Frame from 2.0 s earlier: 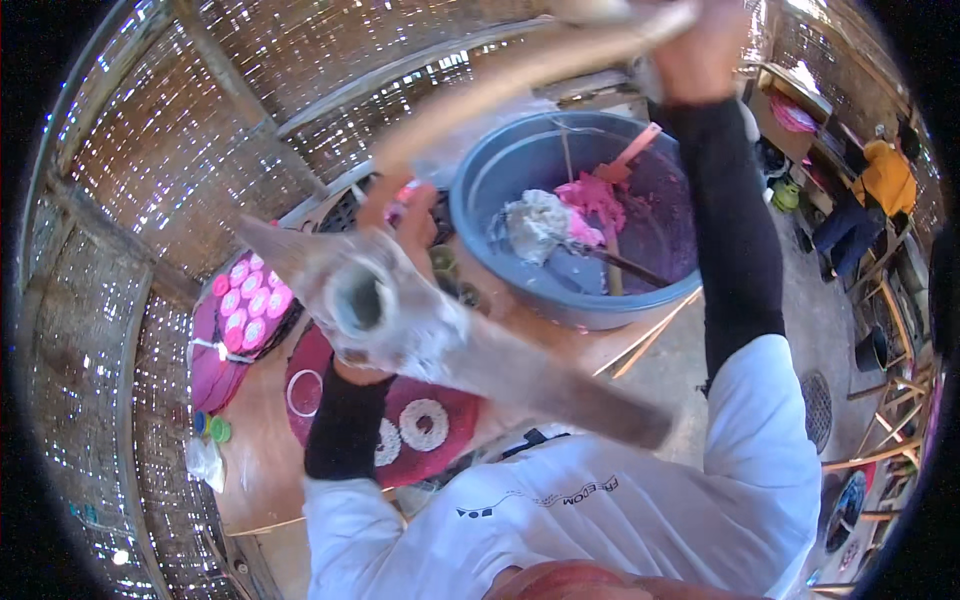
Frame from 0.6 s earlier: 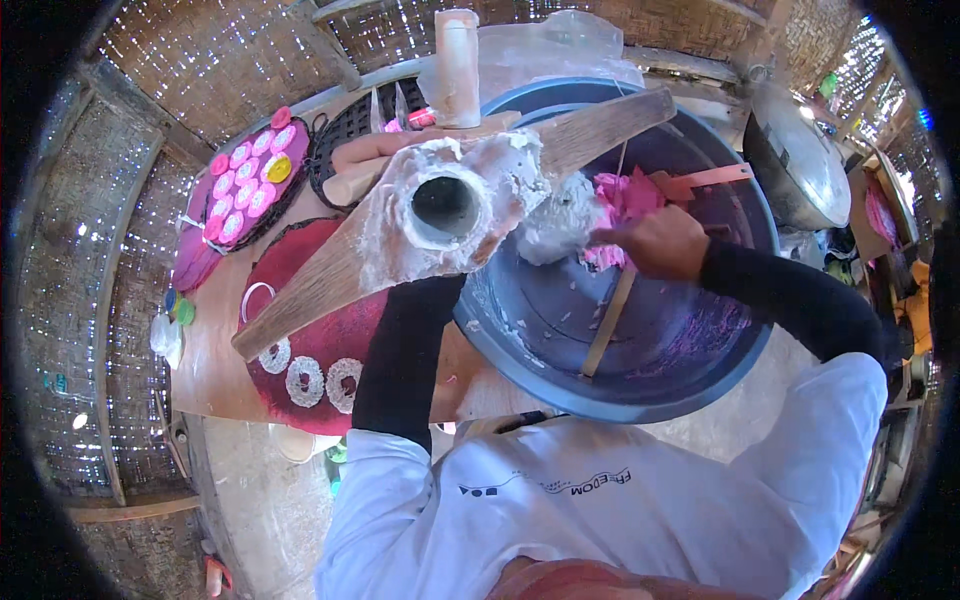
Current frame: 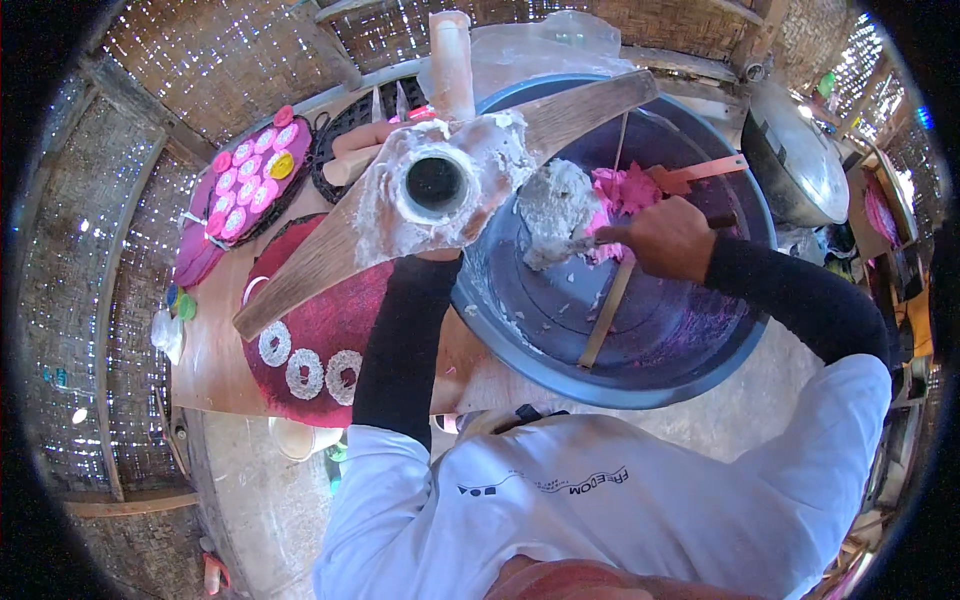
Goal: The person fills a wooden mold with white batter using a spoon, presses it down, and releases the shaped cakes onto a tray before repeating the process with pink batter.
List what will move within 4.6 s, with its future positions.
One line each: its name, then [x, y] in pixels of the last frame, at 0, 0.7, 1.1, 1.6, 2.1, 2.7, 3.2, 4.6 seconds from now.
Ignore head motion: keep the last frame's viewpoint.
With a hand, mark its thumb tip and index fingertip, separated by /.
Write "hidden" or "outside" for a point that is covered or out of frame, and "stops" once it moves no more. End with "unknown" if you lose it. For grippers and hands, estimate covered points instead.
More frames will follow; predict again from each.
dough press barrel with dark wooden handles: [438, 187] [334, 211] [273, 226] [232, 209] [284, 219] [230, 209] [180, 222] [251, 318]
plunger with pale wooden handle: [451, 93] [278, 122] [223, 171] [197, 179] [237, 154] [195, 182] [222, 210] [233, 297]
long batter spatula with dark handle: [600, 242] [615, 208] [199, 291] [210, 284] [193, 310] [237, 324] [499, 208] [262, 367]
left hand: [449, 155]/[426, 143] [325, 162]/[297, 155] [288, 196]/[246, 166] [256, 192]/[219, 170] [277, 187]/[265, 166] [224, 205]/[218, 167] [202, 213]/[189, 195] [276, 345]/[263, 310]
right hand: [635, 246]/[602, 235] [723, 240]/[691, 197] [347, 259]/[302, 225] [335, 353]/[314, 308] [302, 325]/[272, 285] [325, 352]/[308, 319] [569, 285]/[571, 254] [241, 369]/[239, 238]

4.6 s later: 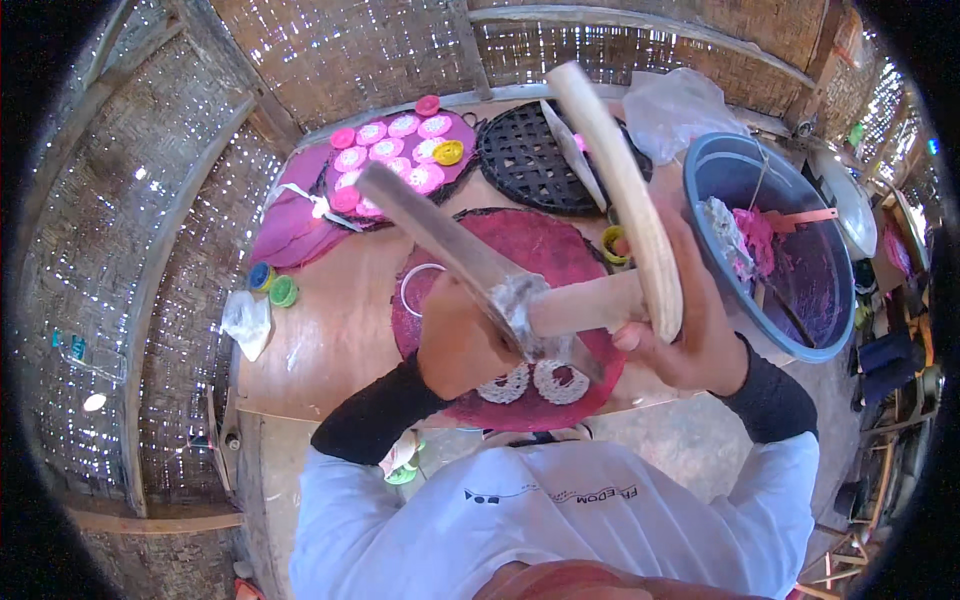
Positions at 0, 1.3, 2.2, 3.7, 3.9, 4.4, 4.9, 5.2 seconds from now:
dough press barrel with dark wooden handles: [507, 300] [410, 269] [400, 257] [346, 226] [351, 222] [401, 225] [454, 253] [470, 265]
plunger with pale wooden handle: [630, 255] [432, 240] [419, 239] [355, 182] [358, 180] [409, 184] [491, 228] [496, 245]
thin white shaping ring: [423, 289] [423, 289] [423, 289] [428, 293] [429, 290] [483, 290] stops
left hand: [541, 333]/[537, 291] [325, 182]/[343, 175] [326, 189]/[336, 195] [372, 232]/[359, 204] [374, 231]/[362, 202] [418, 238]/[411, 206] [333, 167]/[388, 146] [373, 175]/[389, 196]
right hand: [619, 339]/[646, 197] [483, 249]/[482, 286] [453, 244]/[479, 280] [439, 317]/[438, 246] [435, 317]/[447, 243] [509, 262]/[517, 222] [572, 278]/[567, 308] [551, 273]/[567, 320]

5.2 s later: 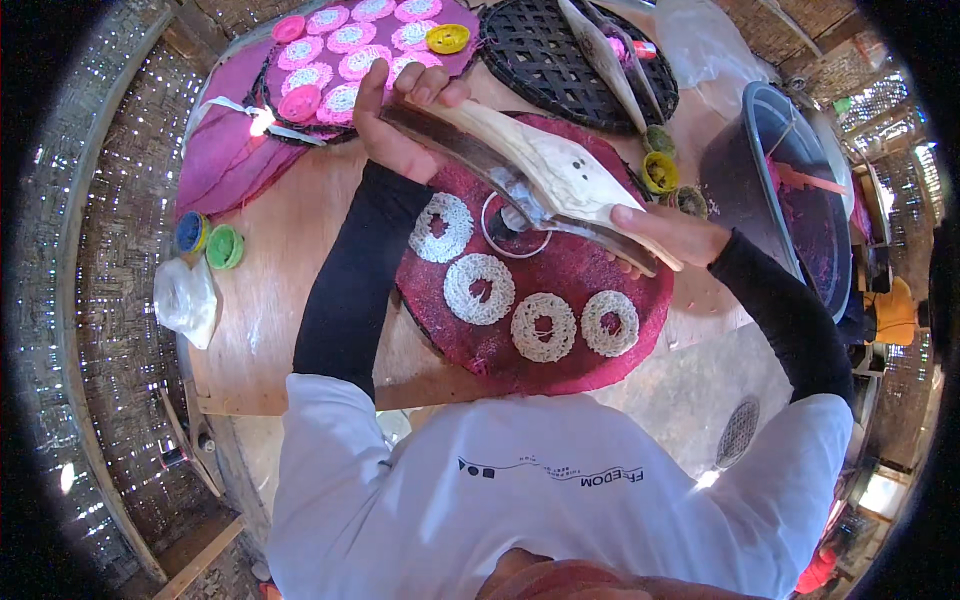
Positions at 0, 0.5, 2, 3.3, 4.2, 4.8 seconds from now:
dough press barrel with dark wooden handles: [518, 195] [548, 209] [427, 147] [428, 129] stops
plunger with pale wooden handle: [558, 169] [575, 179] [445, 100] [446, 87] stops
left hand: [364, 62]/[394, 91] [408, 90]/[415, 113] [469, 149]/[453, 113] [463, 141]/[458, 113] [463, 139]/[462, 121] [462, 138]/[464, 127]
right hand: [616, 210]/[613, 259] [629, 212]/[653, 263] [559, 252]/[561, 244] [554, 250]/[561, 243] [546, 255]/[546, 245] [560, 242]/[544, 231]

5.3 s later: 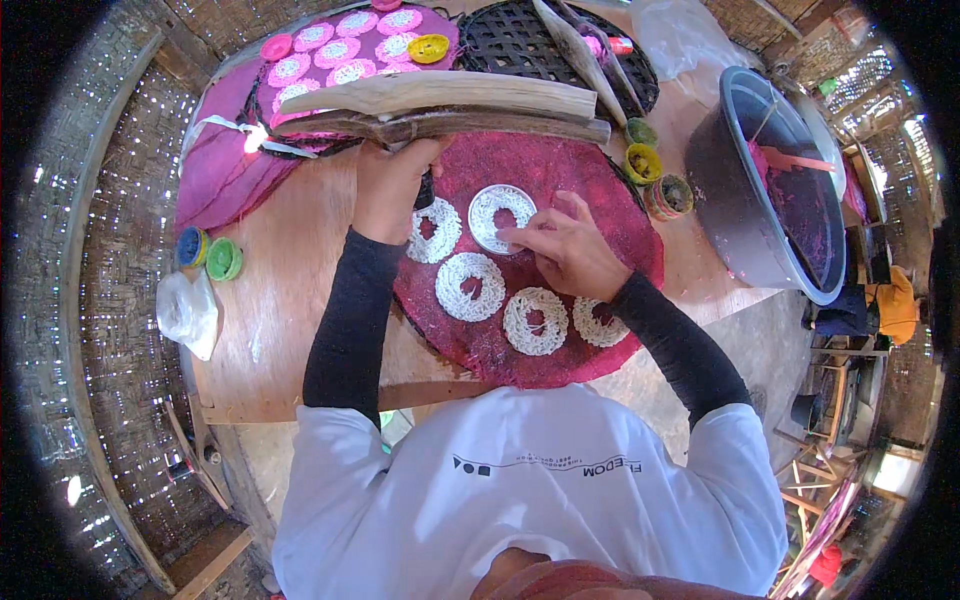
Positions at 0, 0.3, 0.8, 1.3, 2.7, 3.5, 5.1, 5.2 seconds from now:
dough press barrel with dark wooden handles: [408, 129] [403, 128] [407, 128] [407, 124] [754, 215] [801, 122] [764, 127] [774, 137]
plunger with pale wooden handle: [423, 93] [417, 90] [419, 91] [419, 90] [777, 222] [838, 73] [764, 35] [780, 51]
long batter spatula with dark handle: hidden hidden hidden hidden hidden [782, 248] [867, 207] [876, 205]
thin white shaping ring: [502, 219] [502, 219] [502, 219] [506, 219] [577, 261] stops
left hand: [441, 141]/[442, 127] [438, 138]/[435, 124] [442, 139]/[441, 128] [444, 134]/[443, 128] [768, 248]/[797, 195] [800, 124]/[819, 101] [767, 110]/[768, 95] [772, 125]/[782, 114]
right hand: [546, 255]/[509, 233] [566, 240]/[535, 216] [538, 236]/[524, 179] [516, 257]/[510, 166] [832, 97]/[831, 62] [790, 162]/[773, 143] [856, 204]/[846, 189] [858, 196]/[850, 178]

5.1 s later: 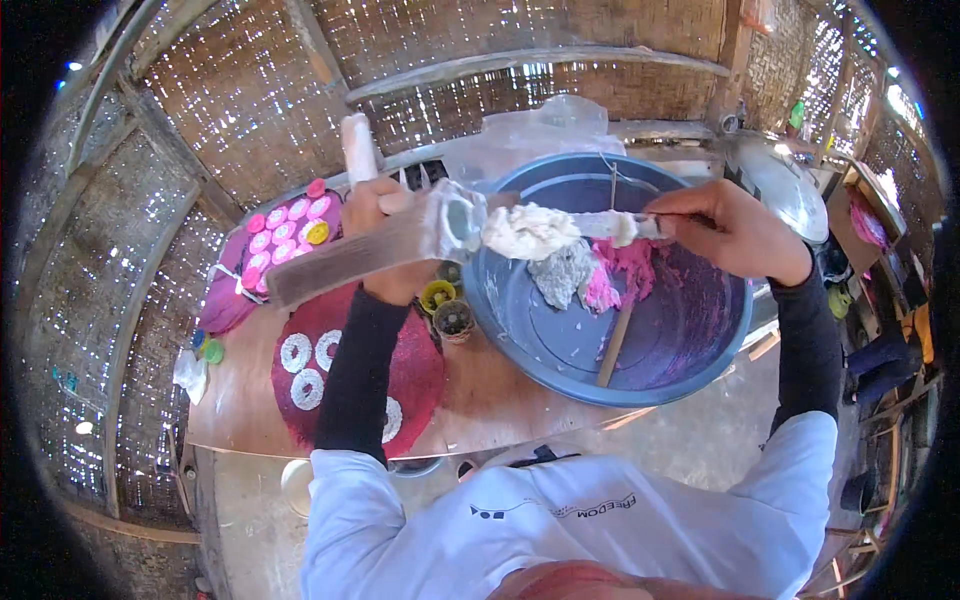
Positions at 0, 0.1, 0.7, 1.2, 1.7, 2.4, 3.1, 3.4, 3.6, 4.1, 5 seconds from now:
dough press barrel with dark wooden handles: [435, 228] [439, 233] [385, 235] [407, 225] [443, 263] [403, 230] [173, 327] [189, 361] [218, 345] [306, 411] [341, 396]
plunger with pale wooden handle: [362, 162] [383, 159] [316, 206] [322, 198] [366, 189] [333, 199] [290, 287] [350, 370] [347, 423] [383, 425] [399, 367]
long batter spatula with dark handle: [615, 226] [586, 215] [529, 265] [520, 316] [509, 319] [509, 325] [589, 279] [612, 307] [627, 326] stops
left hand: [443, 207]/[414, 199] [449, 219]/[424, 209] [411, 217]/[390, 216] [410, 213]/[389, 202] [444, 261]/[436, 237] [441, 216]/[379, 189] [207, 329]/[183, 312] [214, 373]/[191, 342] [238, 371]/[231, 320] [331, 423]/[320, 395] [340, 414]/[316, 388]
right hand: [666, 233]/[648, 221] [642, 219]/[624, 202] [607, 288]/[590, 258] [591, 337]/[580, 311] [546, 320]/[528, 289] [583, 344]/[581, 316] [604, 274]/[609, 277] [466, 275]/[435, 292] [404, 367]/[328, 425] [363, 445]/[415, 350] [408, 473]/[393, 439]

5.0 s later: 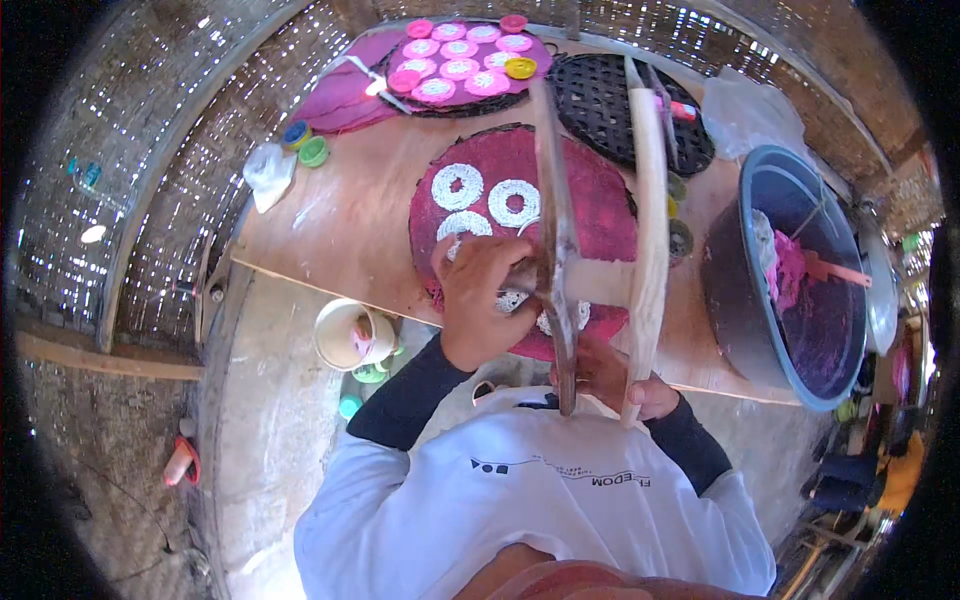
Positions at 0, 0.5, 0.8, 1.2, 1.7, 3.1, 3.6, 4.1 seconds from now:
dough press barrel with dark wooden handles: [552, 273] [641, 197] [623, 210] [556, 223] [459, 169] [490, 181] [451, 187] [471, 157]
plunger with pale wooden handle: [642, 270] [724, 246] [700, 250] [605, 227] [507, 138] [519, 164] [479, 167] [514, 129]
thin white shaping ring: [549, 248] [549, 248] [526, 244] [477, 223] [471, 218] stops
round tray lined with dark red cloth: [522, 237] [515, 249] [508, 244] [477, 221] [467, 221] stops
left hand: [539, 293]/[528, 252] [416, 275]/[397, 277] [397, 231]/[386, 234] [402, 152]/[390, 138] [332, 70]/[410, 32] [416, 96]/[436, 97] [376, 104]/[395, 104] [490, 189]/[498, 129]
right hand: [630, 398]/[569, 339] [668, 351]/[631, 256] [648, 358]/[634, 289] [602, 343]/[602, 301] [577, 194]/[551, 226] [566, 195]/[579, 236] [519, 204]/[547, 238] [563, 155]/[547, 192]

